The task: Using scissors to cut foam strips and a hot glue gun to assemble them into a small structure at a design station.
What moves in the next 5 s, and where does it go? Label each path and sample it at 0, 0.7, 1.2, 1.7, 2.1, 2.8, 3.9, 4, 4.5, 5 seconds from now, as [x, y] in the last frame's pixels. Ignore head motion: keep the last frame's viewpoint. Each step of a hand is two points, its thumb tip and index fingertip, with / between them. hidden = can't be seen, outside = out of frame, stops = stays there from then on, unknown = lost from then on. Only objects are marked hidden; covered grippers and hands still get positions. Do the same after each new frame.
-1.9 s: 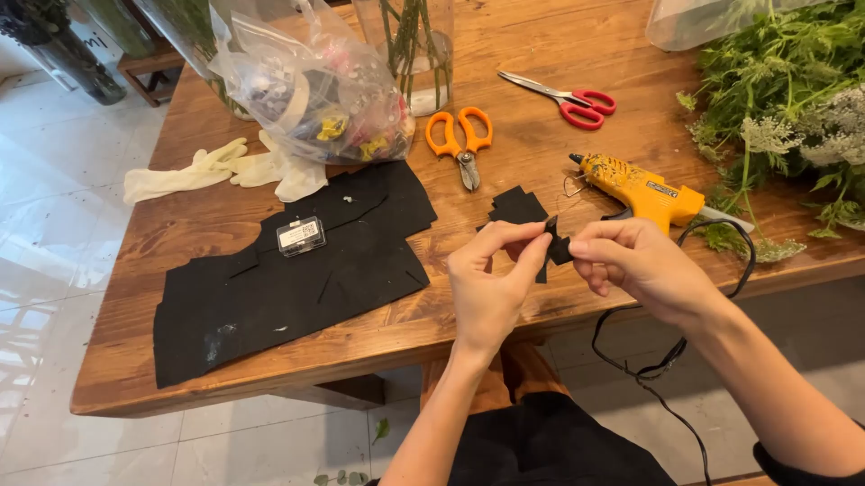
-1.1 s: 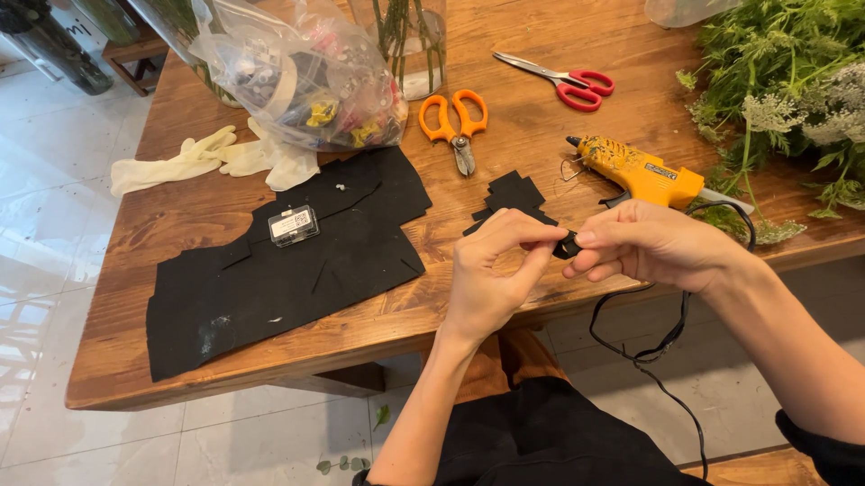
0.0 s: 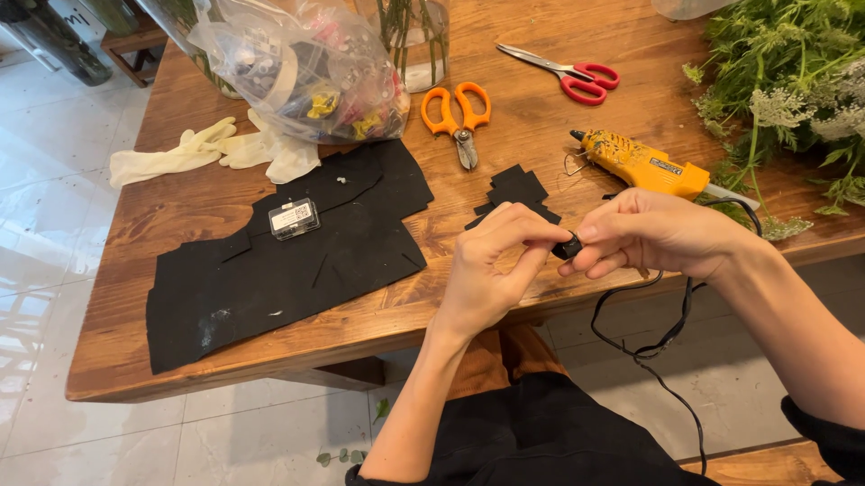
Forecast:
small black foam loop: [566, 247] [557, 240] [557, 243] [555, 245] [551, 243] [546, 231] [545, 232] [544, 232] [538, 234] [523, 228]
left hand: [550, 237]/[569, 242] [548, 242]/[550, 241] [549, 246]/[551, 258] [538, 241]/[546, 259] [544, 241]/[546, 254] [539, 230]/[539, 242] [539, 233]/[536, 245] [538, 232]/[535, 244] [532, 227]/[532, 237] [521, 226]/[518, 239]
right hand: [584, 237]/[565, 249] [571, 247]/[555, 253] [570, 250]/[551, 249] [566, 251]/[552, 258] [564, 249]/[546, 256] [568, 221]/[554, 238] [553, 231]/[554, 245] [553, 231]/[554, 245] [544, 230]/[540, 230] [567, 219]/[572, 232]

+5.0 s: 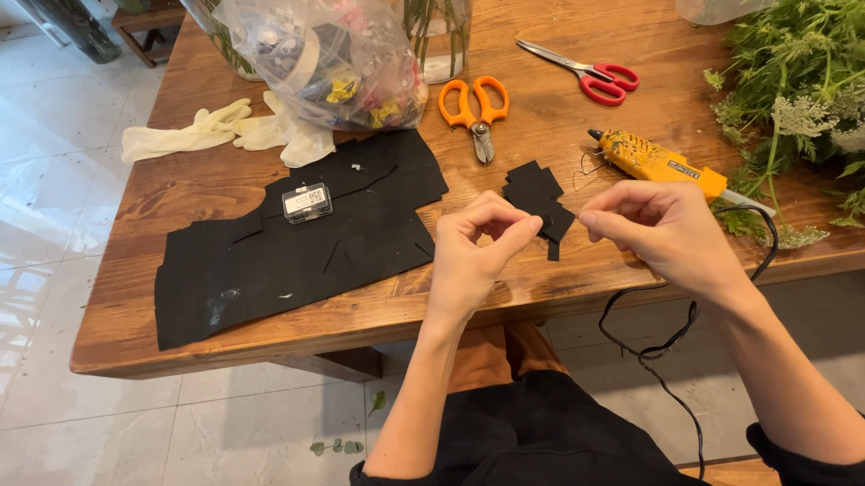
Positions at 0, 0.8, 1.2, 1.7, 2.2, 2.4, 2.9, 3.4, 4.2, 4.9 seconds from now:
small black foam loop: [539, 224] [548, 229] [561, 237] [559, 241] [558, 245] [557, 243] [555, 245] [552, 249] [535, 235] [540, 231]
small black foam rectangle: [247, 227] [247, 227] [247, 227] [247, 227] [247, 227] [247, 227] [247, 227] [247, 227] [238, 237] [236, 208]
left hand: [537, 222]/[534, 234] [539, 222]/[536, 234] [556, 228]/[555, 241] [556, 229]/[549, 244] [555, 236]/[548, 250] [558, 228]/[549, 247] [552, 234]/[544, 251] [546, 242]/[545, 250] [256, 232]/[244, 228] [252, 210]/[239, 214]
right hand: [582, 218]/[587, 231] [574, 217]/[563, 229] [569, 234]/[569, 254] [562, 235]/[571, 262] [565, 237]/[578, 264] [563, 235]/[578, 266] [559, 239]/[571, 267] [559, 240]/[564, 266] [547, 233]/[556, 255] [552, 229]/[561, 251]

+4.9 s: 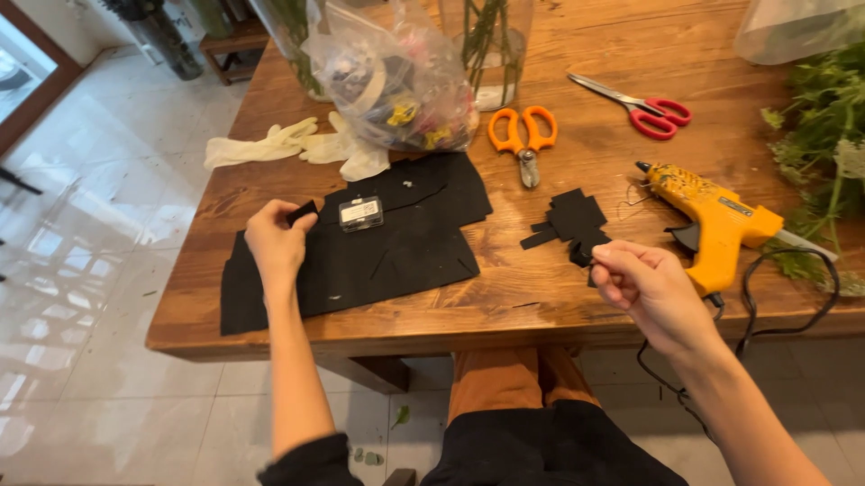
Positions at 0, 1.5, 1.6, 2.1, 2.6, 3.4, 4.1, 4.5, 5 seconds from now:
small black foam loop: [582, 254] [602, 248] [603, 248] [603, 247] [600, 249] [603, 249] stops
small black foam rectangle: [303, 212] [567, 260] [568, 261] [567, 261] [571, 270] [385, 173] [420, 171] stops
left hand: [313, 215]/[302, 218] [576, 258]/[580, 256] [578, 258]/[582, 256] [578, 259]/[582, 259] [589, 259]/[589, 261] [402, 159]/[397, 159] [502, 168]/[496, 175] [611, 257]/[596, 248] [594, 255]/[593, 259]
right hand: [595, 253]/[602, 275] [609, 253]/[599, 254] [609, 254]/[600, 253] [612, 251]/[603, 254] [610, 253]/[599, 256] [621, 252]/[609, 256] [621, 247]/[613, 260] [617, 250]/[608, 253] [619, 254]/[610, 257]

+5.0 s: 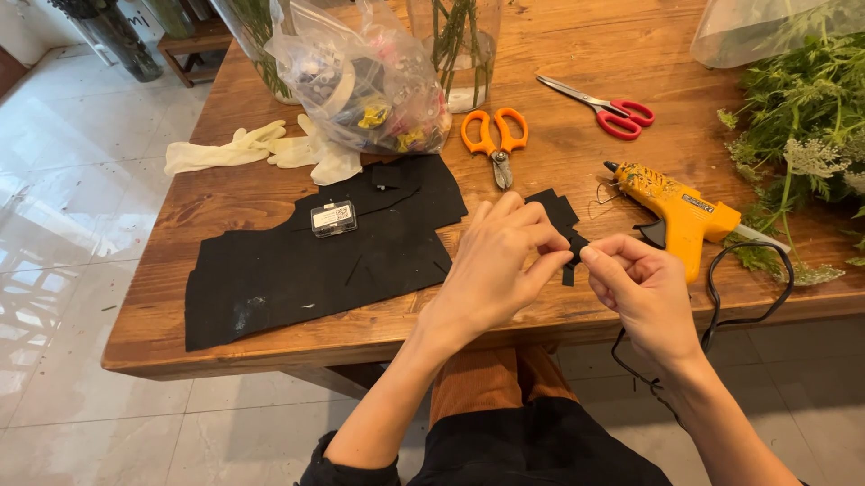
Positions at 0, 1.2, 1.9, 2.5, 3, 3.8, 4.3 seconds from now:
small black foam loop: [577, 248] [580, 247] [616, 273] [596, 285] [596, 285] [600, 284] [585, 289]
left hand: [563, 255]/[562, 259] [580, 259]/[578, 258] [492, 201]/[497, 239] [591, 282]/[601, 265] [598, 276]/[597, 280] [605, 299]/[596, 276] [586, 290]/[576, 296]
right hand: [588, 253]/[579, 257] [585, 264]/[578, 260] [626, 268]/[620, 291] [604, 279]/[599, 298] [603, 282]/[592, 293] [608, 272]/[593, 293] [593, 286]/[589, 303]

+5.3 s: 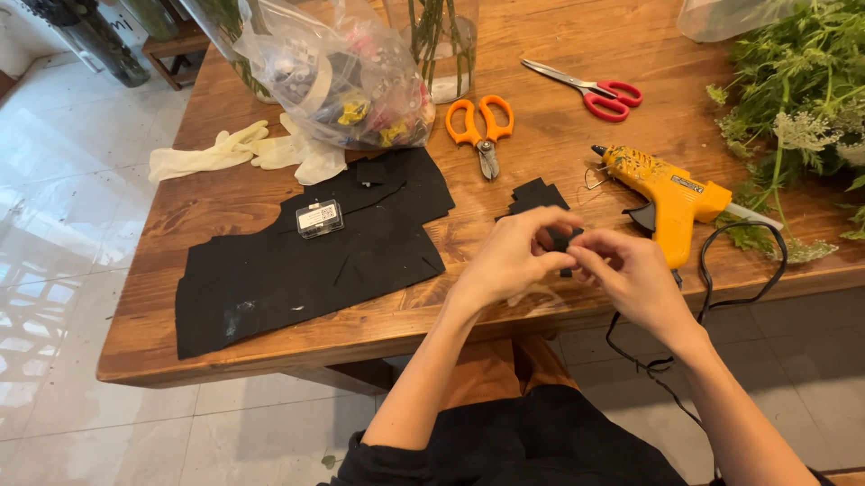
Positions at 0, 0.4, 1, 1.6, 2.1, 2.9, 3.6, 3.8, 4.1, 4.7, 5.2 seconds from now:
small black foam loop: [562, 243] [484, 237] [459, 229] [492, 243] [494, 250] [511, 297] [517, 291] [450, 231] [491, 238] [521, 259] [521, 250]
black foam square: [556, 235] [557, 236] [564, 203] [524, 262] [519, 320] [557, 389] [553, 250] [526, 259] [519, 262] [534, 260] [534, 260]
black foam square: hidden hidden [566, 205] [525, 262] [526, 257] [532, 210] stops
yellow hot glue gun: [673, 192] [673, 192] [673, 192] [673, 192] [673, 192] [673, 192] [673, 192] [673, 192] [673, 192] [673, 189] [689, 181]
left hand: [576, 266]/[583, 224] [489, 244]/[492, 230] [462, 234]/[458, 237] [494, 255]/[491, 249] [495, 261]/[490, 256] [514, 309]/[506, 301] [518, 292]/[512, 291] [457, 240]/[449, 243] [497, 249]/[491, 244] [519, 256]/[519, 266] [500, 258]/[524, 259]
right hand: [573, 251]/[567, 252] [565, 249]/[573, 221] [589, 201]/[582, 206] [534, 284]/[542, 245] [540, 277]/[551, 264] [544, 395]/[553, 363] [572, 248]/[573, 237] [543, 253]/[546, 233] [536, 255]/[541, 242] [653, 212]/[702, 216] [670, 235]/[679, 232]

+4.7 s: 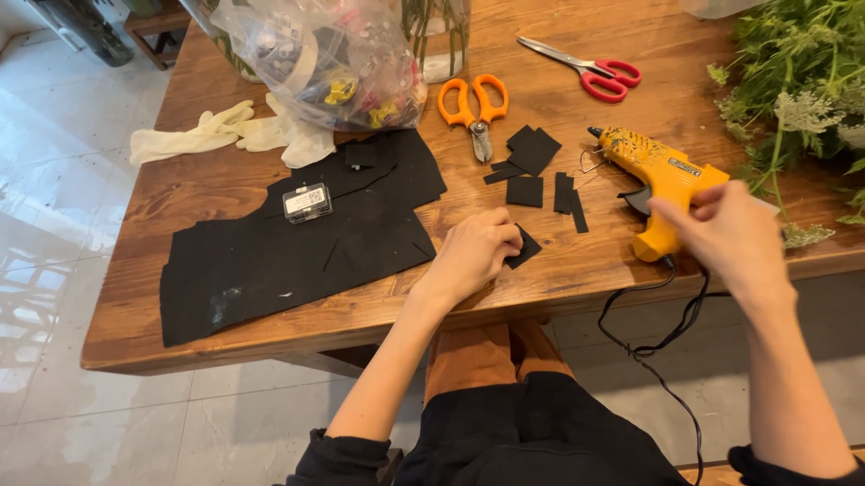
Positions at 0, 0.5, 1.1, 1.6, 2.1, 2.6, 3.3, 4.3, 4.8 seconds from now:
small black foam loop: [515, 246] [515, 236] [515, 215] [521, 224] [531, 228] stops
yellow hot glue gun: [670, 174] [687, 165] [719, 207] [676, 300] [673, 298] [671, 294] [671, 303] [679, 292] [679, 298]
left hand: [513, 243]/[512, 253] [493, 245]/[517, 245] [512, 216]/[511, 226] [511, 222]/[515, 224] [521, 223]/[523, 226] [524, 222]/[525, 225] [521, 219]/[523, 223] [524, 225]/[522, 233] [519, 221]/[519, 227]
right hand: [649, 198]/[699, 202] [666, 221]/[675, 218] [702, 288]/[667, 238] [646, 370]/[629, 333] [644, 373]/[627, 337] [644, 371]/[625, 335] [648, 381]/[630, 347] [655, 367]/[638, 336] [657, 373]/[640, 343]

